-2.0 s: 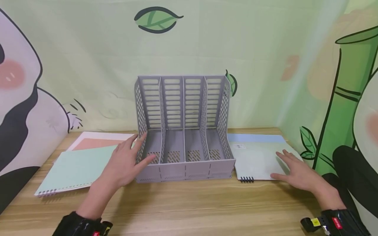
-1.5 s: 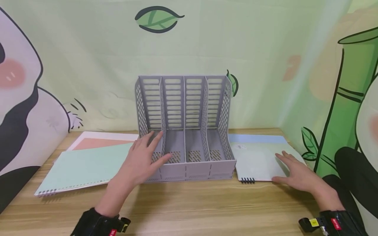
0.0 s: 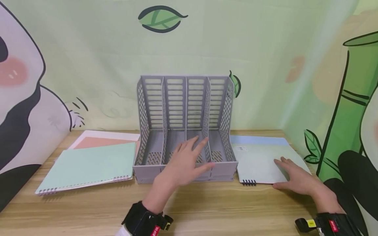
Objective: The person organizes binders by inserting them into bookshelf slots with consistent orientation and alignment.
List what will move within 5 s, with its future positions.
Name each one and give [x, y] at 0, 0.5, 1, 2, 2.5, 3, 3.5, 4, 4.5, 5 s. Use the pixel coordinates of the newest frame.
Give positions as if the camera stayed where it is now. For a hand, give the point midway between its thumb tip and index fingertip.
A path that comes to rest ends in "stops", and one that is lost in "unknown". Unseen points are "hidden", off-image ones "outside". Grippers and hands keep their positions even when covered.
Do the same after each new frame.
left hand: [208, 147] [221, 152] unknown

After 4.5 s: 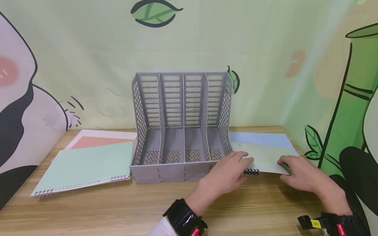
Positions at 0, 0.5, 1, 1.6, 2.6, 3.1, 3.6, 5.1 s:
pale green notebook with black rings: [267, 157] [267, 158] [267, 158] [268, 158] [268, 157] [268, 156] [267, 155] [263, 137]
left hand: [243, 164] [244, 166] [244, 163] [246, 160] [245, 157] [245, 155] [246, 151] [237, 138]
right hand: [270, 166] [270, 166] [270, 165] [272, 164] [273, 163] [271, 166] [272, 166] [276, 154]

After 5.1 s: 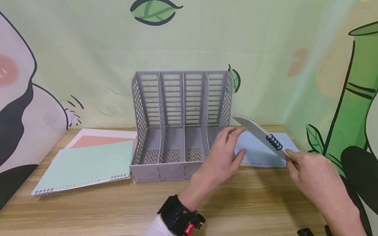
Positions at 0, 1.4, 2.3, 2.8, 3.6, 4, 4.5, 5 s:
pale green notebook with black rings: [264, 136] [265, 136] [267, 124] [269, 118] [265, 111] [263, 110] [259, 107] [258, 107]
left hand: [238, 137] [213, 151] [181, 146] [160, 145] [149, 154] stops
right hand: [277, 153] [274, 145] [274, 140] [277, 142] [271, 135] [268, 130] [261, 126] [259, 124]

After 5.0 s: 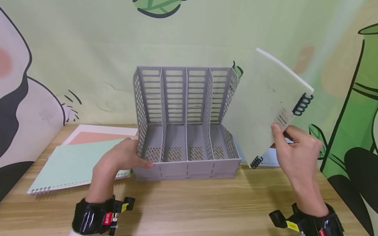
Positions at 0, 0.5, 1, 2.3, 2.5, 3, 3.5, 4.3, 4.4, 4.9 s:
pale green notebook with black rings: [265, 106] [256, 105] [245, 101] [238, 96] [238, 94] [241, 91] [237, 92] [232, 103] [231, 104] [229, 108]
right hand: [265, 124] [259, 120] [249, 117] [243, 106] [242, 105] [242, 103] [237, 107] [232, 114] [231, 115] [230, 117]

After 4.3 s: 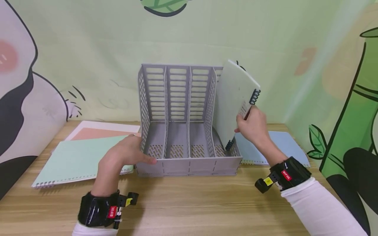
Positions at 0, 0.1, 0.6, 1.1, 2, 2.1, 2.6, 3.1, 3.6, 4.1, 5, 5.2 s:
pale green notebook with black rings: [234, 102] [234, 104] [232, 107] stops
right hand: [234, 114] [234, 114] [232, 116] [232, 119] [233, 127] [235, 128] [246, 136] [252, 149] [248, 153] stops

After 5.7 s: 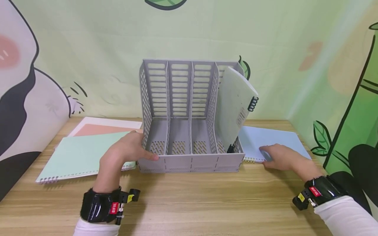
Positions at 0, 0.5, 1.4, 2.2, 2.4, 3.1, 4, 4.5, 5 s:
blue spiral notebook: [272, 142] [271, 143] [270, 142] [271, 142] [272, 144] [271, 146] stops
right hand: [253, 154] [255, 155] [255, 155] [257, 153] [257, 155] [259, 158] [260, 160] [262, 160] [262, 156]

